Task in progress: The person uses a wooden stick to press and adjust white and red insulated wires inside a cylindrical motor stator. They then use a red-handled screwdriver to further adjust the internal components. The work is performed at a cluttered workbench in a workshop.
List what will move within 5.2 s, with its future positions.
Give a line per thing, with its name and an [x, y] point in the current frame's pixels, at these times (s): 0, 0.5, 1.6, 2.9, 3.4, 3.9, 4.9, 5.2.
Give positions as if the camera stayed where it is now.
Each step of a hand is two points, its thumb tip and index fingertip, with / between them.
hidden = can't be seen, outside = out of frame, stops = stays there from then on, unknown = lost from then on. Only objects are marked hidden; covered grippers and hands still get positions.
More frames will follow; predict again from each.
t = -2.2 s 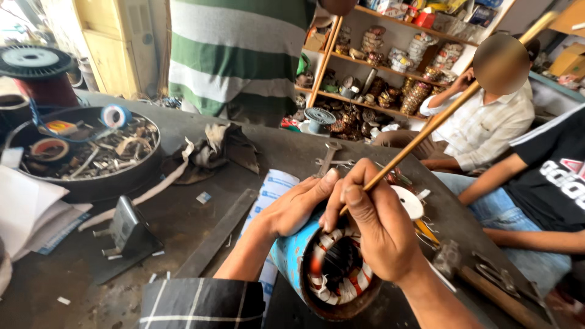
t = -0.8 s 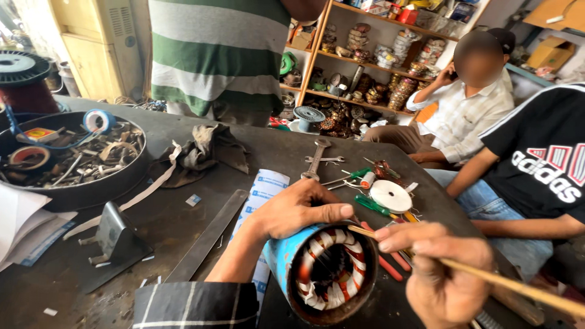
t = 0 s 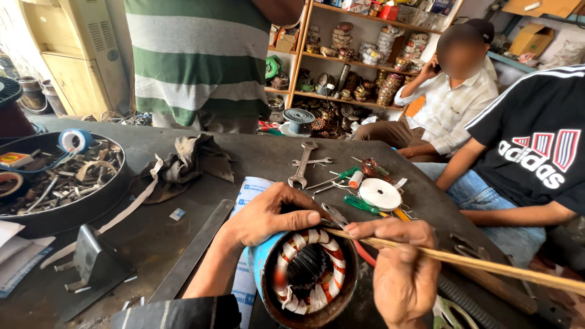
wooden stick: [452, 259] [457, 238] [464, 223] [463, 237] [457, 251] [452, 261] [427, 250] [432, 260]
blue cylindrical motor stator: [302, 270] [299, 267] [297, 258] [296, 267] [295, 259] [294, 263] [288, 228] [291, 235]
left hand: [320, 221]/[327, 223] [300, 219]/[321, 218] [293, 211]/[310, 212] [294, 216]/[312, 216] [292, 211]/[309, 212] [293, 215]/[309, 216] [271, 197]/[298, 193] [274, 200]/[304, 197]
right hand: [407, 244]/[386, 233] [392, 225]/[373, 231] [391, 217]/[370, 220] [397, 242]/[383, 246] [369, 274]/[372, 263] [366, 284]/[382, 272] [348, 261]/[359, 250] [349, 272]/[361, 262]

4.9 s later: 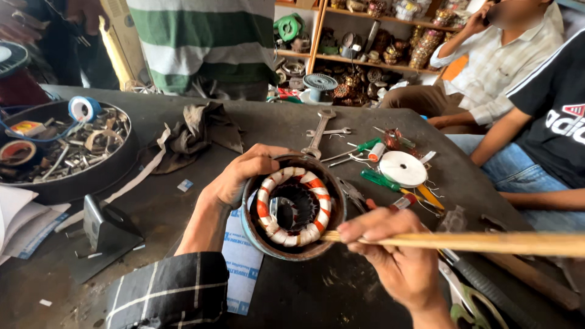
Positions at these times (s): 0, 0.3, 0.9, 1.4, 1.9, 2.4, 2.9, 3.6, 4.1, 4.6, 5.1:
wooden stick: [452, 241] [458, 253] [456, 236] [462, 277] [464, 310] [466, 280] [453, 282] outside [410, 328] outside outside
blue cylindrical motor stator: [292, 207] [294, 214] [294, 213] [295, 212] [299, 219] [297, 216] [298, 216] [299, 218] [297, 216] [301, 218] [302, 217]
left hand: [273, 172]/[305, 168] [276, 176]/[311, 172] [277, 172]/[306, 170] [278, 169]/[305, 165] [286, 176]/[314, 172] [286, 173]/[313, 169] [287, 172]/[312, 168] [290, 175]/[313, 170] [284, 173]/[311, 172] [293, 175]/[314, 170] [290, 173]/[314, 172]
right hand: [356, 246]/[369, 236] [356, 259]/[370, 249] [348, 257]/[367, 243] [353, 276]/[347, 273] [367, 294]/[352, 291] [363, 283]/[345, 279] [364, 291]/[349, 289] [341, 300]/[332, 299] [320, 297]/[314, 290] [323, 308]/[317, 302] [317, 298]/[310, 293]

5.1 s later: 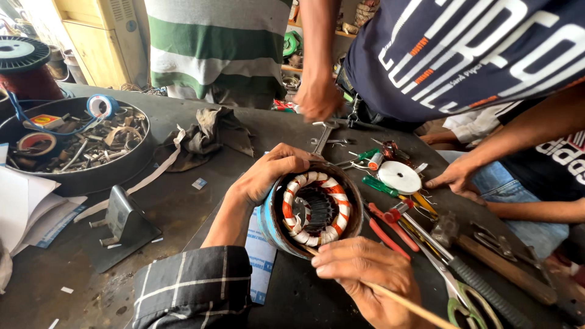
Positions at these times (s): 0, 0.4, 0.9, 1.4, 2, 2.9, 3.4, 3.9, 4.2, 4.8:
wooden stick: [398, 298] [389, 301] [391, 282] [381, 270] [379, 290] [368, 294] [344, 319] [420, 319] [380, 315] [461, 260]
blue cylindrical motor stator: [312, 208] [310, 208] [313, 206] [315, 206] [315, 204] [311, 208] [320, 211] [324, 225] [325, 228] [313, 230]
left hand: [303, 168]/[322, 169] [306, 167]/[319, 168] [300, 159]/[304, 159] [301, 161]/[303, 162] [302, 160]/[313, 165] [308, 166]/[316, 174] [321, 175]/[334, 172] [333, 191]/[352, 182] stops
right hand: [330, 273]/[324, 269] [327, 276]/[323, 272] [330, 261]/[328, 257] [329, 255]/[329, 253] [329, 267]/[345, 275] [315, 264]/[329, 276] [304, 267]/[315, 283] [326, 269]/[343, 279] [317, 264]/[335, 275] [312, 234]/[335, 230]

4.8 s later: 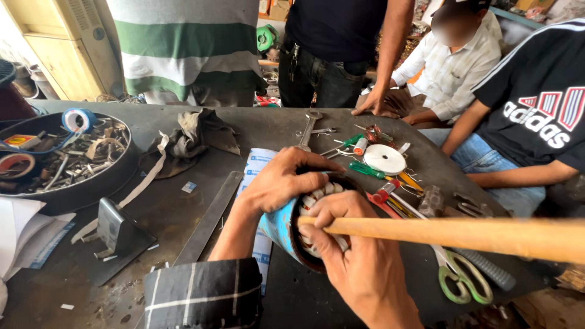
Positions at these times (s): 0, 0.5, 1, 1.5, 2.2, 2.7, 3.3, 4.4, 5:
wooden stick: [443, 232] [439, 214] [441, 206] [377, 108] [423, 141] [485, 236] [455, 270] [453, 251] [444, 253]
blue cylindrical motor stator: [306, 222] [304, 225] [305, 221] [297, 224] [303, 225] [316, 224] [315, 221] [317, 224] [319, 230]
left hand: [324, 183]/[339, 170] [325, 187]/[342, 172] [321, 182]/[340, 168] [323, 179]/[334, 162] [315, 182]/[332, 164] [321, 191]/[340, 175] [311, 186]/[334, 172] [308, 193]/[335, 175] [307, 210]/[341, 185]
right hand: [305, 225]/[326, 218] [309, 229]/[329, 223] [314, 225]/[331, 220] [292, 220]/[310, 207] [314, 210]/[324, 201] [420, 222]/[431, 213] [386, 227]/[385, 220] [386, 223]/[383, 219] [383, 227]/[376, 224]

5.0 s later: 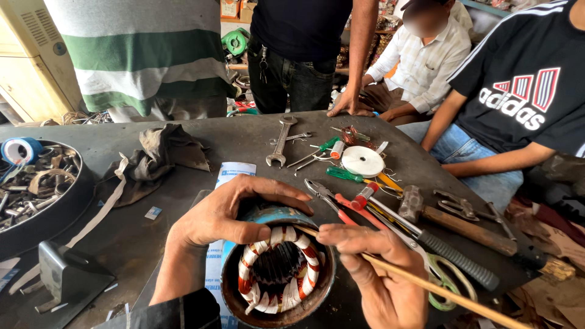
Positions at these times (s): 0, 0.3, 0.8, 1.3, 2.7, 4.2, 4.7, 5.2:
wooden stick: [416, 280] [428, 271] [416, 277] [458, 274] [374, 179] [348, 250] stops
blue cylindrical motor stator: [279, 260] [277, 264] [275, 265] [280, 253] [306, 283] [329, 291] [337, 241] [344, 268]
left hand: [262, 240]/[304, 204] [261, 244]/[306, 201] [260, 243]/[306, 197] [269, 219]/[303, 185] outside/[372, 284] [318, 312]/[293, 255] [340, 217]/[318, 191] [338, 277]/[325, 227]
right hand: [348, 253]/[342, 248] [375, 250]/[348, 245] [364, 256]/[345, 250] [444, 266]/[418, 256] [350, 254]/[347, 232] [398, 288]/[357, 243] [390, 210]/[348, 201] [397, 264]/[357, 219]

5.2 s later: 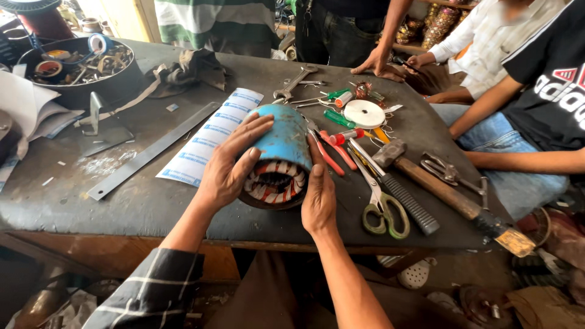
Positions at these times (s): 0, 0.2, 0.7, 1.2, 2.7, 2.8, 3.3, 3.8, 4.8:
blue cylindrical motor stator: [277, 157] [266, 161] [252, 160] [243, 163] stops
red-headed mallet with gray grip: [384, 177] [384, 177] [384, 177] [384, 177] [356, 253] [312, 271] [262, 253] [263, 251] [267, 252]
left hand: [260, 148]/[269, 121] [242, 162]/[253, 128] [217, 180]/[223, 134] [223, 207]/[203, 143] [215, 210]/[201, 150] stops
right hand: [319, 165]/[311, 137] [308, 170]/[302, 140] [279, 195]/[289, 173] [232, 226]/[233, 202] [321, 277]/[325, 262] [278, 290]/[285, 285] [252, 277]/[254, 273] stops

